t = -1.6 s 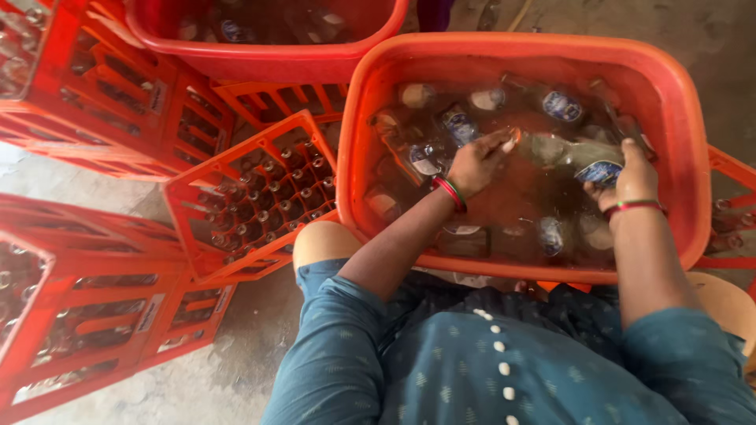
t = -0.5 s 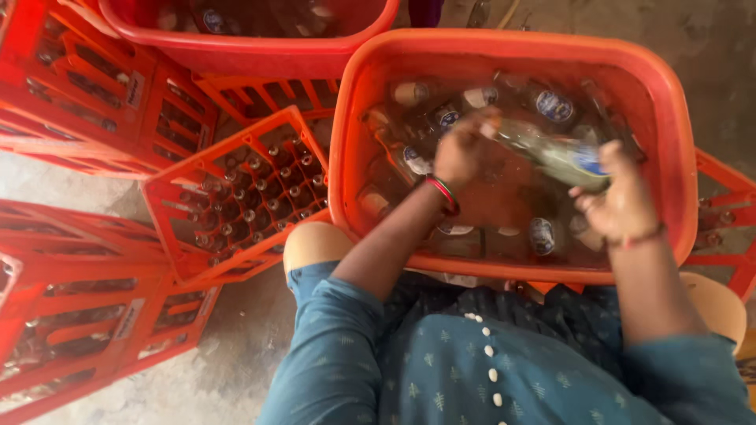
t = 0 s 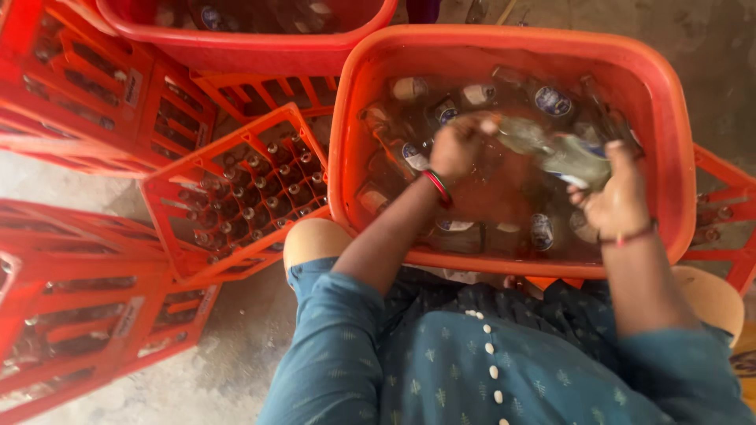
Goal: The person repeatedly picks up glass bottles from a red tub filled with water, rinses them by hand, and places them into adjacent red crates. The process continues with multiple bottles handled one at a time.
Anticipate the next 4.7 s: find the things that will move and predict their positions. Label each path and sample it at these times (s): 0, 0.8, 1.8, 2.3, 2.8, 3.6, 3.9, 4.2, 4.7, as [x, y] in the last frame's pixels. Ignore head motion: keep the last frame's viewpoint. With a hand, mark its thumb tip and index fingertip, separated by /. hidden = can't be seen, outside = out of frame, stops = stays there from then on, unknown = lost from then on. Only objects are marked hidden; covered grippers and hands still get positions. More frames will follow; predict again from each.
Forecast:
clear glass bottle with blue label: [555, 151] [539, 148] [552, 157] [553, 155] [552, 153] [569, 151] [582, 147] [587, 140] [599, 133]
left hand: [491, 121]/[493, 111] [493, 114]/[474, 106] [474, 118]/[479, 140] [474, 123]/[489, 140] [474, 124]/[487, 147] [484, 130]/[501, 149] [490, 131]/[513, 149] [494, 128]/[520, 150] [496, 125]/[530, 151]
right hand: [618, 133]/[584, 140] [582, 150]/[559, 146] [602, 151]/[578, 155] [613, 149]/[589, 151] [620, 145]/[593, 149] [627, 150]/[623, 154] [643, 145]/[640, 155] [636, 139]/[649, 146] [640, 130]/[658, 131]

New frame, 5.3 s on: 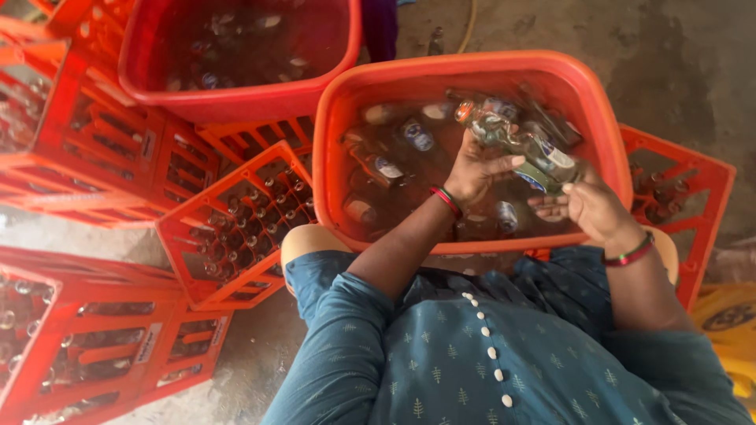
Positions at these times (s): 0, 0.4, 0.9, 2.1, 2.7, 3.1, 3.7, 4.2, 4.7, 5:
clear glass bottle with blue label: [522, 146] [596, 144] [696, 184] hidden hidden hidden hidden hidden hidden hidden
clear glass bottle with blue label: hidden hidden hidden [428, 179] [448, 155] [504, 160] [490, 162] [480, 164] [477, 166] [473, 166]
left hand: [517, 161]/[493, 107] [604, 171]/[605, 118] [603, 139]/[609, 105] [433, 189]/[447, 175] [404, 134]/[390, 134] [429, 158]/[430, 160] [430, 157]/[434, 161] [422, 156]/[429, 162] [420, 151]/[414, 152] [422, 137]/[422, 135]
right hand: [568, 186]/[557, 161] [627, 162]/[660, 120] [699, 181]/[733, 176] [655, 173]/[659, 167] [484, 165]/[487, 146] [527, 149]/[541, 144] [495, 166]/[518, 143] [492, 180]/[500, 153] [498, 189]/[513, 151] [511, 169]/[507, 158]

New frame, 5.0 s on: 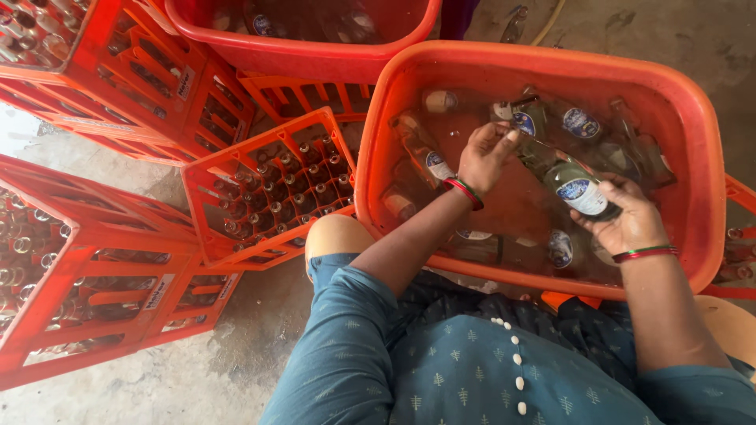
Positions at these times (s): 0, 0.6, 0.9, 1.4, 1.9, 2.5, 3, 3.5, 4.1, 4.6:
clear glass bottle with blue label: [563, 175] [568, 185] [567, 182] [571, 185] [578, 177] [572, 175] [570, 176] [594, 169] stops
left hand: [513, 133]/[512, 130] [506, 154]/[516, 159] [509, 137]/[527, 149] [526, 165]/[527, 151] [542, 145]/[550, 131] [533, 151]/[537, 119] [542, 149]/[544, 122] [508, 140]/[536, 152] [521, 154]/[536, 162] [521, 149]/[540, 162]
right hand: [607, 186]/[604, 173] [603, 197]/[623, 175] [630, 174]/[624, 177] [618, 176]/[602, 180] [619, 180]/[598, 181] [616, 178]/[600, 178] [586, 180]/[577, 178] [666, 154]/[661, 159] [682, 155]/[656, 158] [703, 168]/[657, 164]

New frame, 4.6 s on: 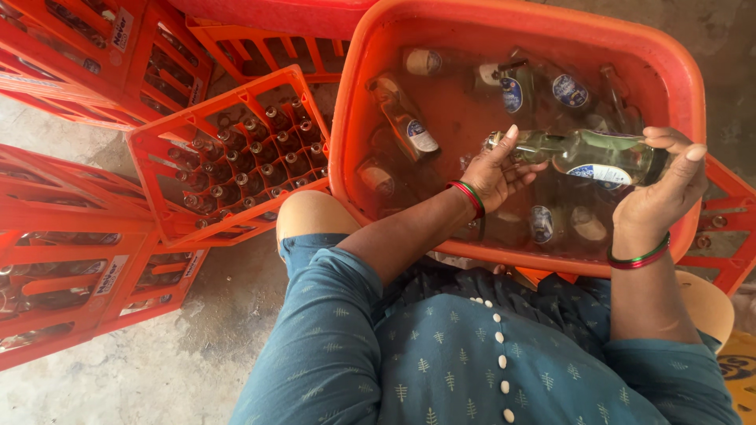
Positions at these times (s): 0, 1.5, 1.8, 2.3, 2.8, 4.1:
clear glass bottle with blue label: [587, 156] [586, 163] [585, 164] [553, 149] [548, 155] [567, 154]
left hand: [513, 128]/[531, 142] [514, 133]/[520, 154] [515, 132]/[520, 154] [517, 117]/[530, 111] [490, 108]/[513, 123] [499, 119]/[520, 137]
right hand: [704, 156]/[654, 149] [699, 166]/[649, 163] [698, 166]/[648, 163] [603, 152]/[588, 150] [592, 155]/[598, 152] [620, 150]/[625, 152]

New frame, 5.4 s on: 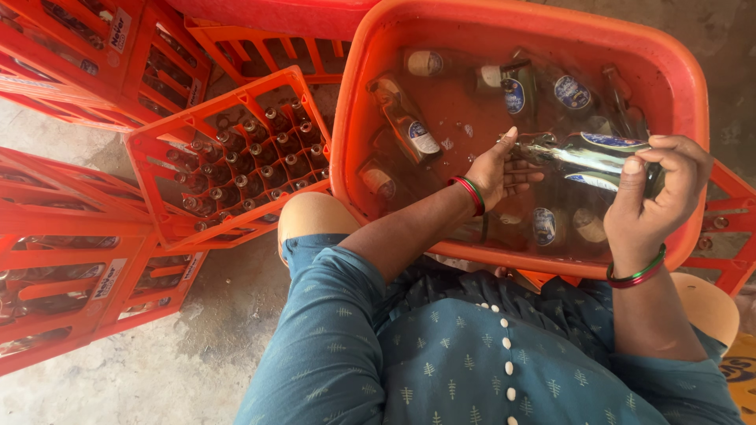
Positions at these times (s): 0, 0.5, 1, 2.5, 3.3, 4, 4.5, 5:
clear glass bottle with blue label: [587, 162] [562, 139] [619, 166] hidden hidden hidden hidden hidden
clear glass bottle with blue label: [408, 124] [408, 124] [408, 124] [472, 109] [535, 169] [547, 170] [540, 163] [540, 158]
left hand: [511, 129]/[529, 155] [566, 198]/[543, 101] [574, 222]/[594, 122] [485, 144]/[465, 89] [478, 129]/[481, 116] [487, 135]/[488, 127] [483, 117]/[493, 110] [490, 122]/[491, 115]
right hand: [634, 157]/[642, 162] [571, 169]/[550, 162] [629, 168]/[642, 155] [693, 189]/[706, 175] [581, 165]/[568, 159] [620, 154]/[591, 165] [619, 153]/[585, 161] [612, 154]/[585, 151]

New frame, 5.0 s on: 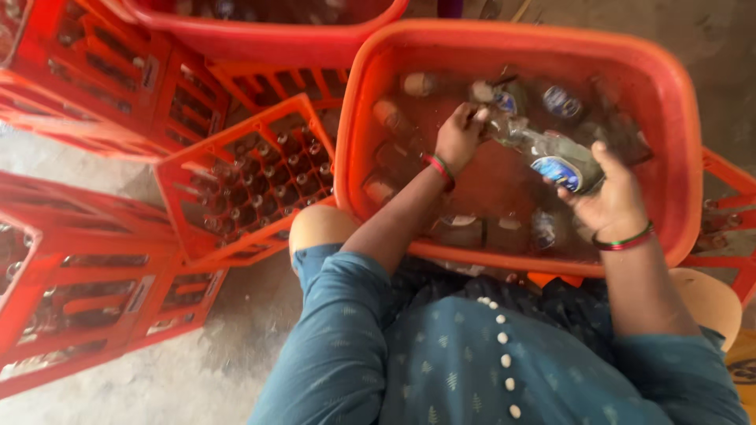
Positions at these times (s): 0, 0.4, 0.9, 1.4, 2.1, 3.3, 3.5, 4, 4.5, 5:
clear glass bottle with blue label: [546, 152] [567, 152] [569, 146] [550, 147] [541, 143] [543, 147] [544, 146] [544, 148] [543, 149] [544, 139]
left hand: [496, 122]/[496, 116] [501, 127]/[495, 122] [509, 127]/[509, 117] [498, 118]/[500, 110] [478, 103]/[485, 115] [472, 117]/[493, 129] [472, 118]/[493, 131] [472, 120]/[491, 139] [474, 122]/[491, 142] [472, 118]/[492, 136]
right hand: [613, 142]/[588, 141] [628, 148]/[606, 152] [631, 145]/[603, 148] [608, 143]/[585, 151] [612, 141]/[578, 156] [602, 146]/[587, 149] [603, 145]/[590, 149] stops

